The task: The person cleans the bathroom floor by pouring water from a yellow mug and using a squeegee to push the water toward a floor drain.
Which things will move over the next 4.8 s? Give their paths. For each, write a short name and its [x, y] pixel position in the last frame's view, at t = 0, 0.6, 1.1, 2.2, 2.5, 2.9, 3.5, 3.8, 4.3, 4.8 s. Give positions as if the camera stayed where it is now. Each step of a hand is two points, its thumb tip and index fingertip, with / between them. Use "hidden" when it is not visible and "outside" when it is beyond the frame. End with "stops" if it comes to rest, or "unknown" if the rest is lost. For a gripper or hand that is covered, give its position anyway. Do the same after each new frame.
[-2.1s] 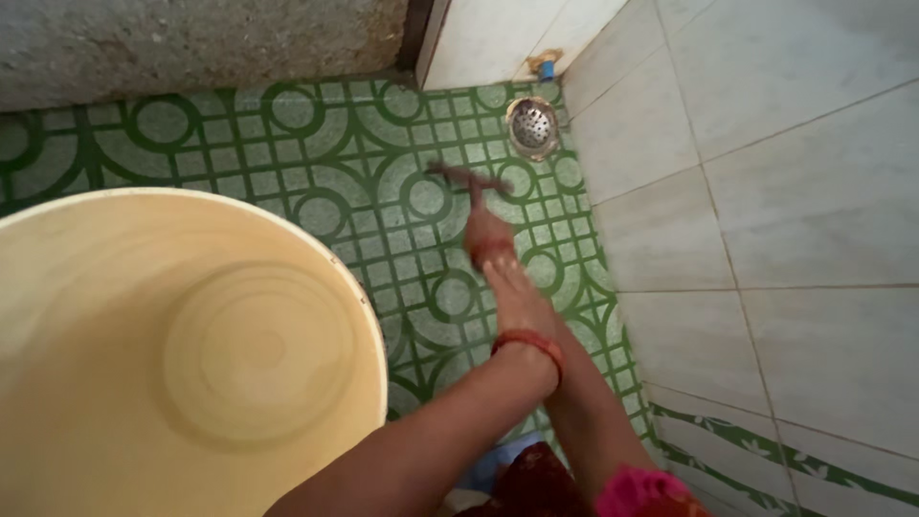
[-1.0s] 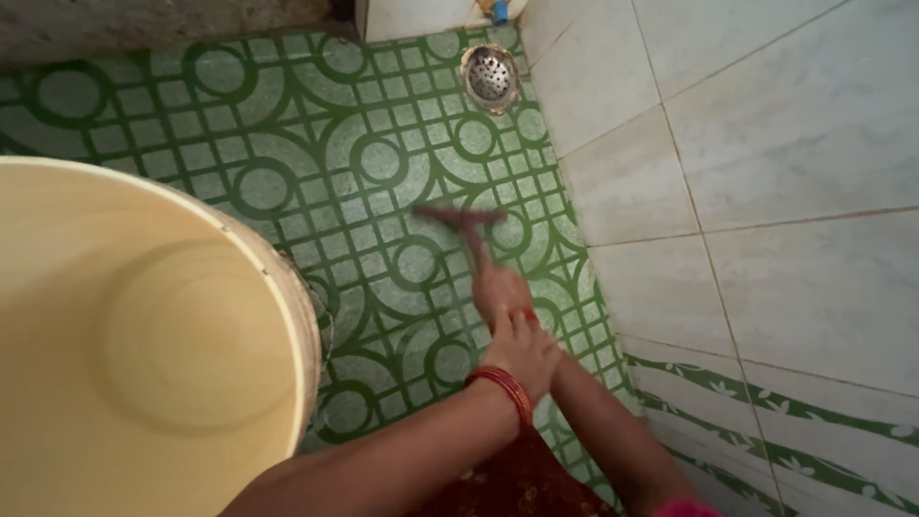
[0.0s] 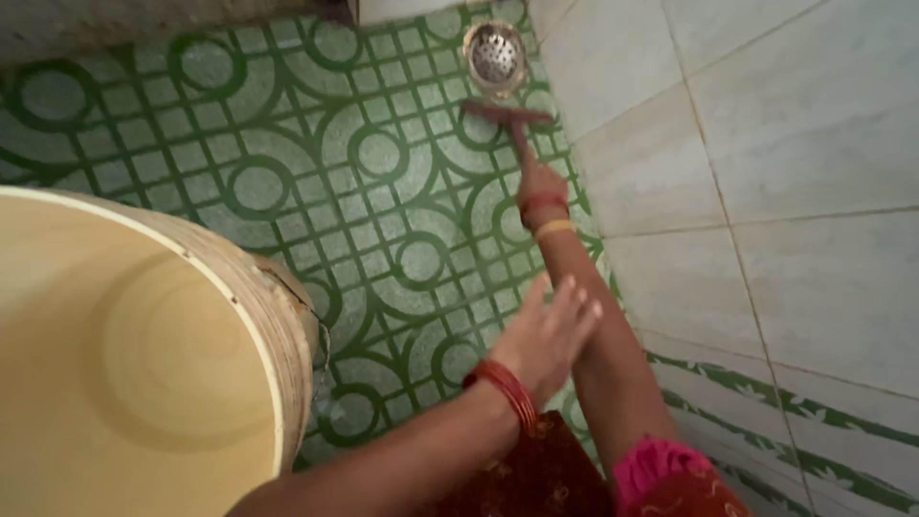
dark red hand squeegee: [510, 119] [528, 140] [547, 203] [574, 305] [542, 201] [536, 279] [532, 241] [521, 264] [519, 210] [526, 310]
left hand: [556, 363]/[600, 310] [570, 421]/[635, 387] [636, 489]/[672, 475] [720, 502]/[699, 483] [721, 447]/[718, 435] [703, 479]/[691, 471] [694, 460]/[681, 438] [694, 459]/[666, 408] [696, 434]/[647, 370] [707, 503]/[668, 451]
right hand: [529, 185]/[531, 148] [550, 203]/[548, 161] [571, 274]/[571, 232] [617, 369]/[611, 339] [564, 262]/[567, 241] [556, 325]/[554, 294] [545, 295]/[549, 267] [530, 309]/[534, 294] [535, 265]/[534, 236] [535, 294]/[539, 265]

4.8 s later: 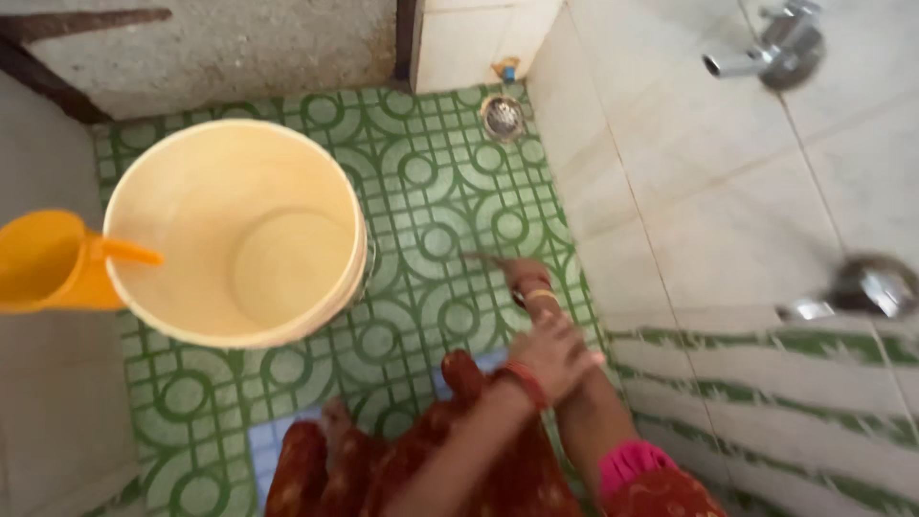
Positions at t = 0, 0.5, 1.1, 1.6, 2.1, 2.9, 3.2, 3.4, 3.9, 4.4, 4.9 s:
dark red hand squeegee: [492, 260] [443, 268] [439, 258] [445, 205] [440, 201] [449, 205] [433, 237] [422, 252] [445, 205] [447, 255] [433, 222]
left hand: [597, 358]/[580, 338] [540, 346]/[501, 306] [517, 362]/[485, 362] [497, 315]/[465, 300] [506, 315]/[477, 288] [500, 304]/[472, 286] [504, 304]/[474, 286] [505, 306]/[476, 285] [515, 309]/[489, 283] [471, 277]/[431, 277] [466, 242]/[438, 248]
right hand: [498, 245]/[503, 226] [467, 289]/[478, 266] [442, 296]/[459, 269] [427, 250]/[447, 223] [428, 342]/[453, 305] [433, 302]/[452, 275] [420, 274]/[437, 254] [410, 295]/[431, 262] [442, 237]/[447, 228] [443, 281]/[449, 261] [445, 273]/[447, 260]

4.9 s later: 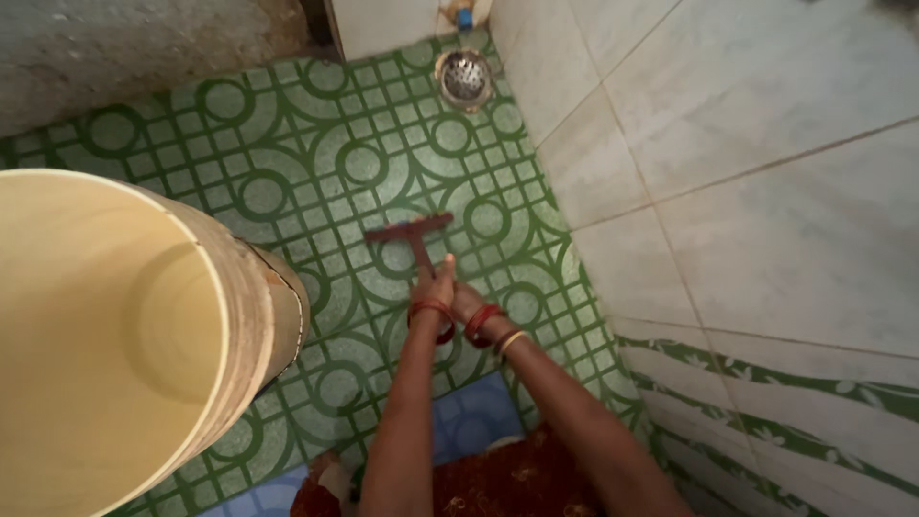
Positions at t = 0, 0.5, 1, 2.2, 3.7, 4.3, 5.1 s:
dark red hand squeegee: [412, 234] [407, 237] [395, 208] [428, 256] [385, 228] [461, 232] [489, 217]
left hand: [451, 257]/[421, 262] [426, 265]/[410, 252] [399, 245]/[386, 229] [432, 291]/[421, 279] [210, 232]/[187, 145] [217, 245]/[200, 180] [215, 244]/[208, 194]
right hand: [432, 292]/[434, 275] [443, 286]/[435, 265] [447, 285]/[441, 264] [427, 290]/[430, 288] [397, 277]/[399, 240] [481, 274]/[472, 234] [510, 269]/[501, 235]

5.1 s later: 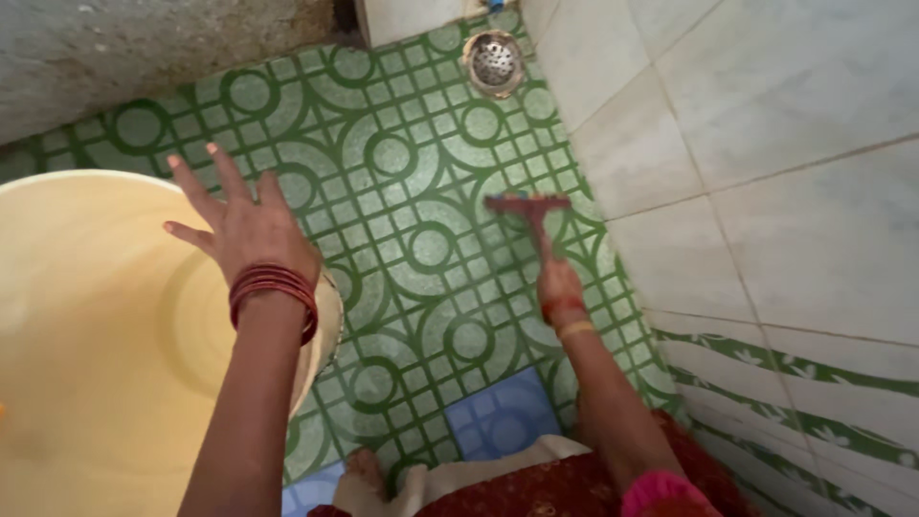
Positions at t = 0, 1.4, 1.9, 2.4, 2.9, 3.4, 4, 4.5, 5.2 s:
dark red hand squeegee: [531, 210] [537, 133] [578, 256] [572, 201] [528, 276] [543, 132] [470, 230] [469, 161] [364, 148]
left hand: [277, 238]/[270, 189] [284, 233]/[280, 187] [324, 296]/[235, 282] [321, 332]/[267, 360] [321, 338]/[283, 357] [338, 338]/[303, 354] [315, 333]/[295, 346] [328, 329]/[310, 344] [328, 327]/[310, 343]
right hand: [551, 263]/[543, 228] [561, 175]/[562, 178] [601, 325]/[605, 293] [596, 265]/[600, 235] [535, 331]/[546, 289] [551, 179]/[552, 160] [485, 292]/[491, 255] [492, 217]/[488, 183] [393, 191]/[386, 169]

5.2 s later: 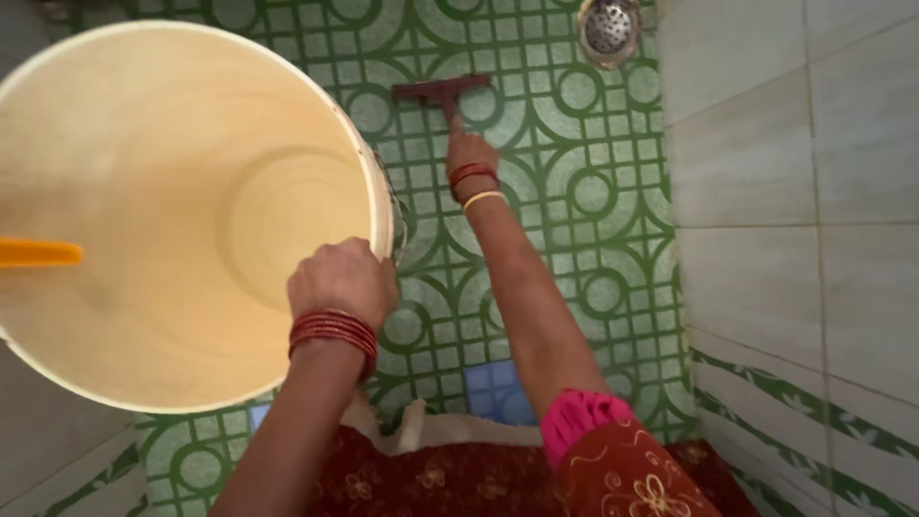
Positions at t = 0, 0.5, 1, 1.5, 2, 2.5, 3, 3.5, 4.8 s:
dark red hand squeegee: [445, 93] [444, 250] [520, 132] [537, 77] [568, 184] [635, 99] [621, 268] [639, 163] [643, 119]
left hand: [389, 262]/[365, 274] [365, 262]/[355, 268] [373, 266]/[353, 275] [386, 270]/[351, 283] [382, 271]/[346, 285] [391, 270]/[351, 285] [382, 268]/[353, 274] [387, 275]/[351, 284] [389, 267]/[344, 283]
right hand: [462, 145]/[460, 121] [475, 311]/[472, 279] [526, 185]/[534, 157] [553, 124]/[553, 113] [578, 261]/[586, 223] [641, 155]/[648, 137] [635, 346]/[644, 318] [649, 228]/[656, 212] [652, 199]/[662, 170]

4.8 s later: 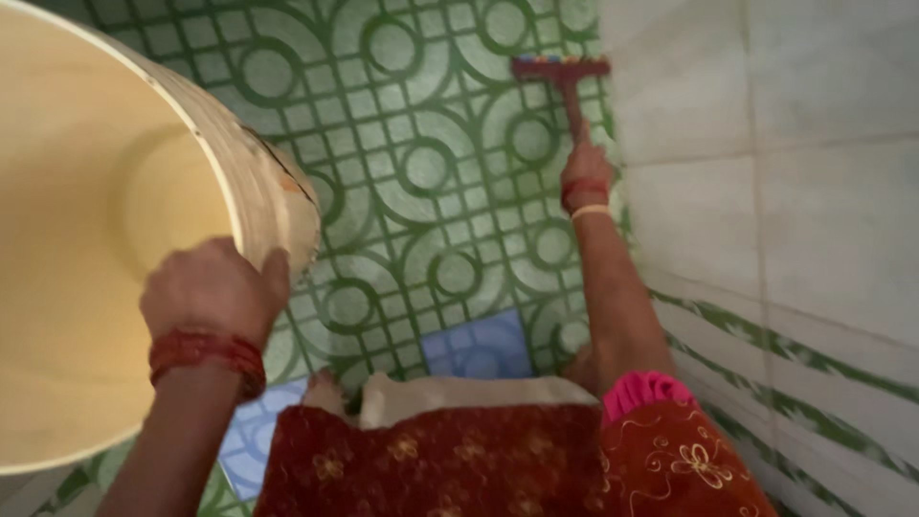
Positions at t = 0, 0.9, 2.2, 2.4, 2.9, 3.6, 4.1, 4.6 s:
dark red hand squeegee: [564, 75] [565, 148] [487, 254] [559, 249] [559, 273] [547, 283] [543, 257] [541, 275]
yellow plastic mug: outside outside outside outside outside outside [268, 456] [511, 471]
left hand: [285, 262]/[240, 284] [287, 261]/[267, 273] [298, 251]/[300, 251] [331, 252]/[338, 251] [181, 297]/[173, 274] outside [291, 404]/[258, 385] [496, 487]/[475, 459]
right hand: [582, 157]/[589, 127] [570, 214]/[576, 174] [510, 281]/[513, 262] [592, 310]/[590, 274] [593, 344]/[617, 309] [571, 343]/[589, 325] [558, 304]/[550, 303] [545, 314]/[539, 278]

